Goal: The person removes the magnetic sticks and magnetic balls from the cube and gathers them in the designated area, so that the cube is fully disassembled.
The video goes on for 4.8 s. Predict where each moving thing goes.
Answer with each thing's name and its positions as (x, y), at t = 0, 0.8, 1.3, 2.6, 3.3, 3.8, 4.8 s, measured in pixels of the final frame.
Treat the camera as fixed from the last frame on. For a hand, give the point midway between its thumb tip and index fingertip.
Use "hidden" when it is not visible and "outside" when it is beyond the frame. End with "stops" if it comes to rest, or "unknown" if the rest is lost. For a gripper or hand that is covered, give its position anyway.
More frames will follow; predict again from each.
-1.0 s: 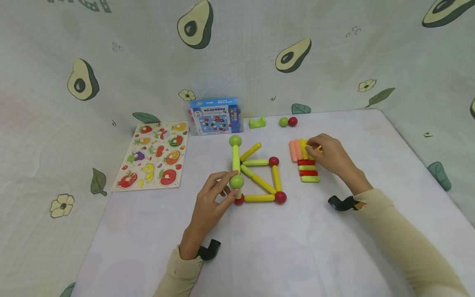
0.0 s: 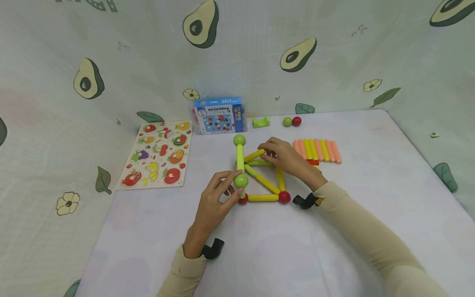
long yellow magnetic stick: (255, 154) (258, 151) (274, 146) (326, 142) (346, 140) (347, 145) (342, 151)
right hand: (261, 154) (265, 153) (282, 148) (337, 143) (357, 142) (357, 148) (349, 156)

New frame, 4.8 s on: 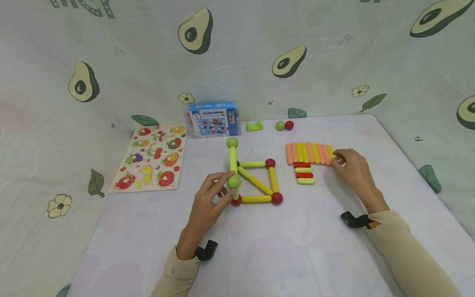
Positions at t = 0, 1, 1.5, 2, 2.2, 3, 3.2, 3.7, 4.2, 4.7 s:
green magnetic ball: (232, 143) (232, 143) (230, 142) (236, 138) (235, 139) (240, 139) (246, 138) (281, 127) (296, 123) (300, 123)
right hand: (338, 158) (237, 141) (232, 141) (235, 140) (234, 140) (235, 142) (243, 141) (280, 129) (298, 122) (302, 122)

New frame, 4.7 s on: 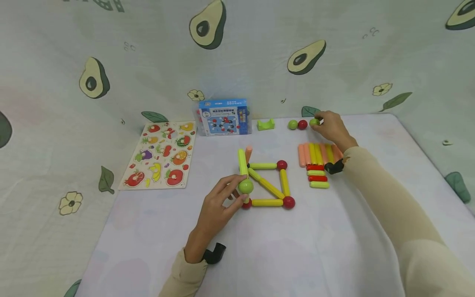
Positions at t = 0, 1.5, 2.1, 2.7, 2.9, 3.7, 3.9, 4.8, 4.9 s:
long pink magnetic stick: (248, 153) (247, 154) (254, 149) (277, 150) (289, 151) (337, 150) (347, 151) (357, 159) (356, 159)
right hand: (317, 122) (249, 155) (256, 148) (287, 150) (299, 152) (351, 153) (360, 153) (363, 167) (362, 168)

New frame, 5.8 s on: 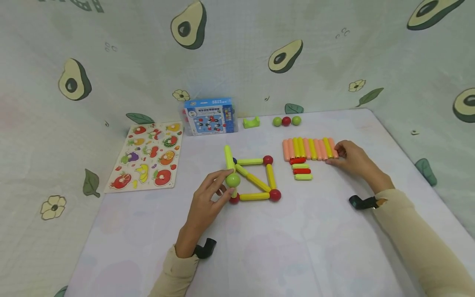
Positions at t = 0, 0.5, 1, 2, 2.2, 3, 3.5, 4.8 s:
long light green magnetic stick: (229, 158) (229, 158) (229, 158) (240, 161) (243, 144) (286, 140) (311, 140) (341, 143)
right hand: (335, 156) (331, 152) (255, 152) (243, 151) (251, 142) (297, 139) (323, 140) (350, 146)

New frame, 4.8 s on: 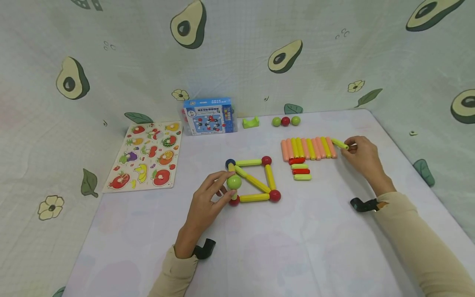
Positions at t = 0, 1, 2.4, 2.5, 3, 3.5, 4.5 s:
short red magnetic stick: hidden hidden (239, 163) (241, 162) (252, 159) (270, 159) (302, 174)
right hand: (350, 147) (293, 164) (237, 169) (239, 167) (251, 165) (270, 165) (304, 178)

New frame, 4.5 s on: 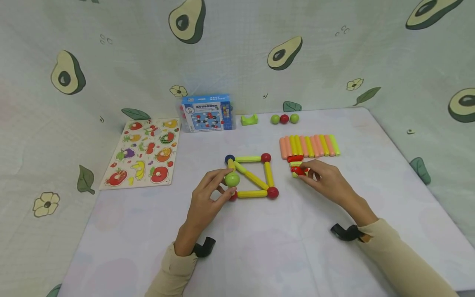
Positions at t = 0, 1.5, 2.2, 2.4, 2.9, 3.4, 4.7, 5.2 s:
long yellow magnetic stick: (231, 164) (231, 164) (231, 164) (231, 167) (234, 155) (237, 152) (291, 146) (310, 144)
right hand: (303, 176) (290, 182) (238, 171) (232, 170) (231, 159) (236, 156) (297, 154) (316, 151)

